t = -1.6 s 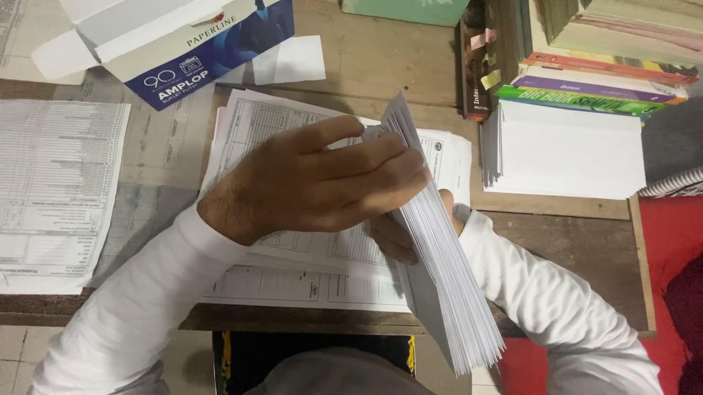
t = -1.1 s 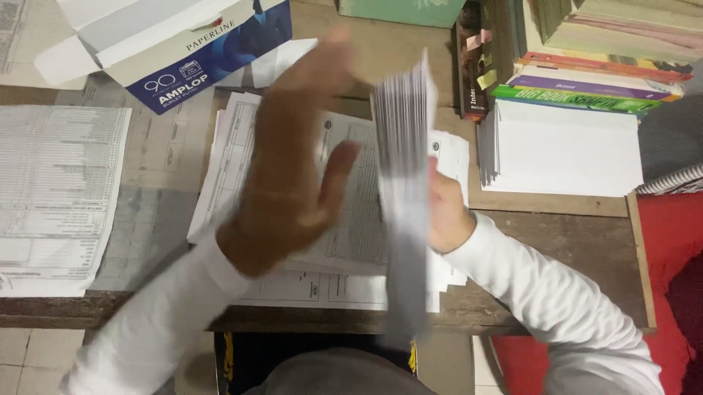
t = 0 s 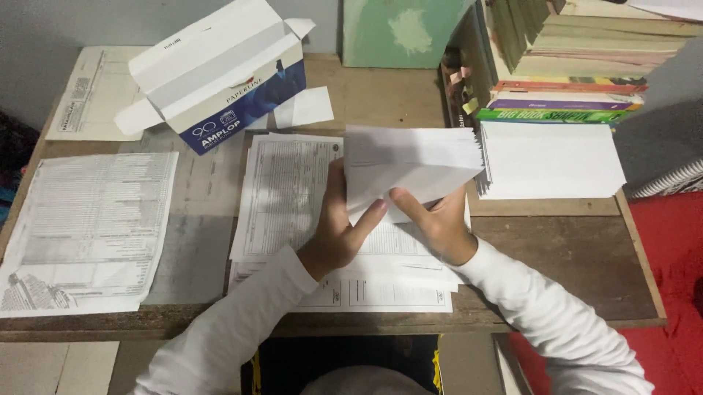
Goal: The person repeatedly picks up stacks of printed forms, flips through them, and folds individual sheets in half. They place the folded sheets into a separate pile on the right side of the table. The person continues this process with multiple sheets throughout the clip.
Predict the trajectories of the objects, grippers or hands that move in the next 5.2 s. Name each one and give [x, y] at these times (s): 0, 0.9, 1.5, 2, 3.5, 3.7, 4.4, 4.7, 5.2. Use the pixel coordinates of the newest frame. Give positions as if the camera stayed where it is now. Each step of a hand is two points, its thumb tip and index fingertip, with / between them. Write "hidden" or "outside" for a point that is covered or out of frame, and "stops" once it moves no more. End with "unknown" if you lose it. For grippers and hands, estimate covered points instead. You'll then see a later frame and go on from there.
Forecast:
stack of white envelopes: [411, 167] [365, 186] [450, 212] [564, 236] [643, 279] [649, 284] [650, 281] [644, 279] [590, 175]
stack of white envelopes: [550, 160] [550, 160] [550, 160] [550, 160] [550, 160] [550, 163] [566, 164] [555, 160] [355, 189]
left hand: [382, 202]/[367, 156] [354, 187]/[359, 197] [421, 237]/[375, 142] [491, 215]/[485, 189] [519, 174]/[469, 140] [512, 176]/[467, 144] [537, 181]/[486, 132] [524, 182]/[498, 137] [303, 207]/[279, 179]
right hand: [390, 196]/[404, 154] [569, 204]/[450, 188] [516, 229]/[510, 210] [618, 248]/[608, 226] [699, 302]/outside outside outside outside [644, 179]/[631, 164]

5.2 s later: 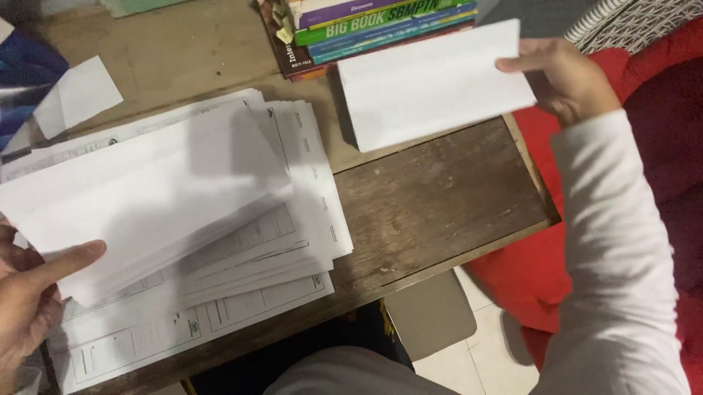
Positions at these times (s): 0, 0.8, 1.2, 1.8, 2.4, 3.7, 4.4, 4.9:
stack of white envelopes: [435, 86] [418, 79] [414, 83] stops
stack of white envelopes: [148, 200] [152, 198] [156, 202] [153, 202] [84, 175] [176, 194] [219, 163] [173, 167]
left hand: [94, 243]/[34, 222] [100, 248]/[83, 253] [63, 289]/[97, 251] [76, 265]/[90, 248] [53, 269]/[16, 223] [89, 250]/[85, 173] [124, 287]/[111, 281] [66, 299]/[56, 167]
right hand: [502, 69]/[490, 51] [469, 57]/[479, 46] [465, 60]/[485, 44] [510, 40]/[524, 32] [199, 254]/[176, 221] [189, 129]/[164, 145] [233, 161]/[198, 159] [203, 119]/[168, 130]

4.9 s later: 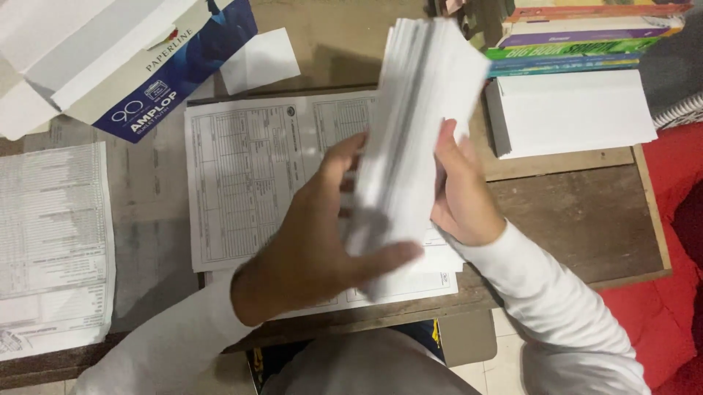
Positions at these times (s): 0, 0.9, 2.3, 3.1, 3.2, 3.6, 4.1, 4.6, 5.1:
stack of white envelopes: [412, 156] [416, 187] [400, 213] stops
left hand: [411, 258]/[381, 142] [382, 217]/[353, 137] [348, 166]/[352, 102] [357, 162]/[351, 103] [365, 159]/[344, 110] [355, 162]/[363, 124] [356, 154]/[349, 133] [348, 138]/[339, 154] [359, 134]/[354, 138]
right hand: [454, 120]/[405, 121] [442, 162]/[370, 159] [397, 208]/[411, 220] [392, 209]/[400, 223] [401, 209]/[394, 216] [395, 228]/[382, 197] [388, 202]/[373, 201] [388, 201]/[368, 205] [394, 216]/[384, 210]

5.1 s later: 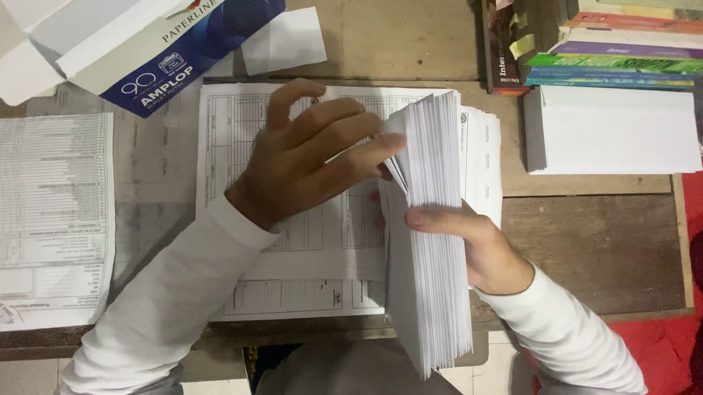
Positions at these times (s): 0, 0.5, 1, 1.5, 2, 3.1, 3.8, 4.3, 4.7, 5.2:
left hand: [394, 143]/[389, 148] [382, 122]/[403, 138] [385, 139]/[374, 162] [384, 137]/[371, 160] [387, 133]/[388, 155] [392, 140]/[377, 164] [385, 128]/[395, 153] [394, 137]/[378, 164] [388, 132]/[382, 163] [386, 134]/[396, 153]
right hand: [414, 229]/[403, 221] [414, 235]/[399, 216] [412, 234]/[402, 224] [406, 218]/[387, 223] [404, 220]/[406, 233] [405, 222]/[407, 225] [406, 222]/[389, 218] [406, 225]/[415, 229] [402, 222]/[425, 240] [403, 224]/[415, 239]

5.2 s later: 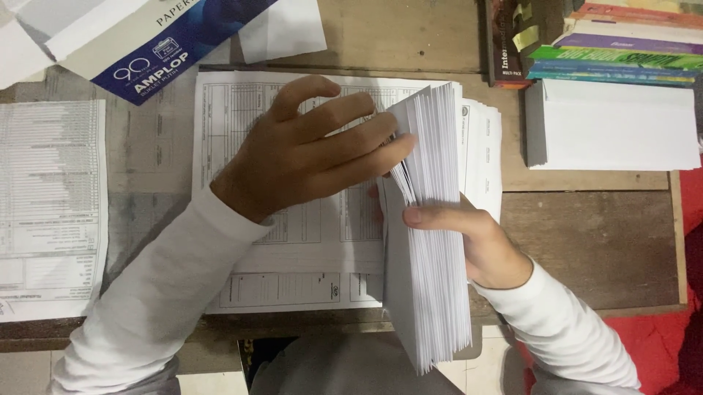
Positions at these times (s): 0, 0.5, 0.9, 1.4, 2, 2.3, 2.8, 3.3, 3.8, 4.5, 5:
left hand: [389, 122]/[399, 142] [394, 130]/[383, 154] [390, 125]/[397, 149] [391, 124]/[400, 146] [392, 127]/[409, 146] [392, 123]/[412, 145] [401, 135]/[398, 153] [393, 125]/[406, 145] [390, 125]/[400, 152] [400, 128]/[413, 149] [394, 129]/[405, 152]
right hand: [404, 215]/[416, 231] [403, 218]/[432, 235] [401, 215]/[394, 212] [404, 216]/[381, 190] [403, 216]/[398, 214] [401, 216]/[399, 220] [403, 218]/[387, 200] [403, 217]/[379, 191] stops

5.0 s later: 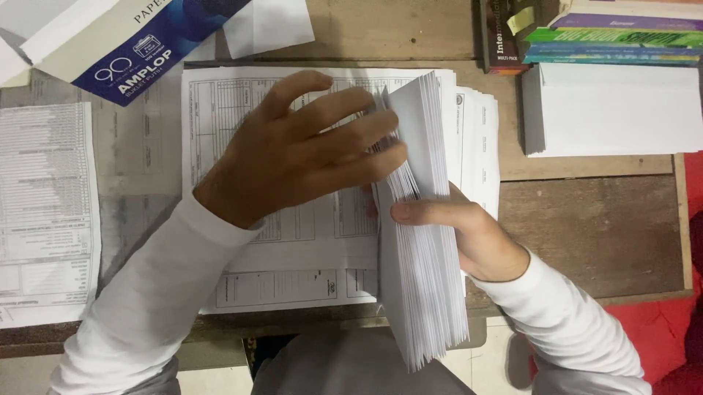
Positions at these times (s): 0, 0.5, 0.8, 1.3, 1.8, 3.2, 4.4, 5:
stack of white envelopes: [417, 217] [418, 218] [417, 219] [418, 218] [418, 218] [418, 220] [472, 193] [404, 207]
left hand: [381, 121]/[393, 145] [391, 126]/[393, 148] [395, 117]/[425, 137] [403, 137]/[398, 148] [398, 123]/[427, 137] [401, 131]/[410, 147] [352, 300]/[344, 249] [327, 234]/[325, 197]
right hand: [395, 211]/[373, 181] [396, 212]/[370, 171] [396, 210]/[382, 170] [394, 212]/[377, 185] [395, 213]/[379, 183] [396, 213]/[382, 170] outside/[624, 46] [455, 222]/[464, 178]

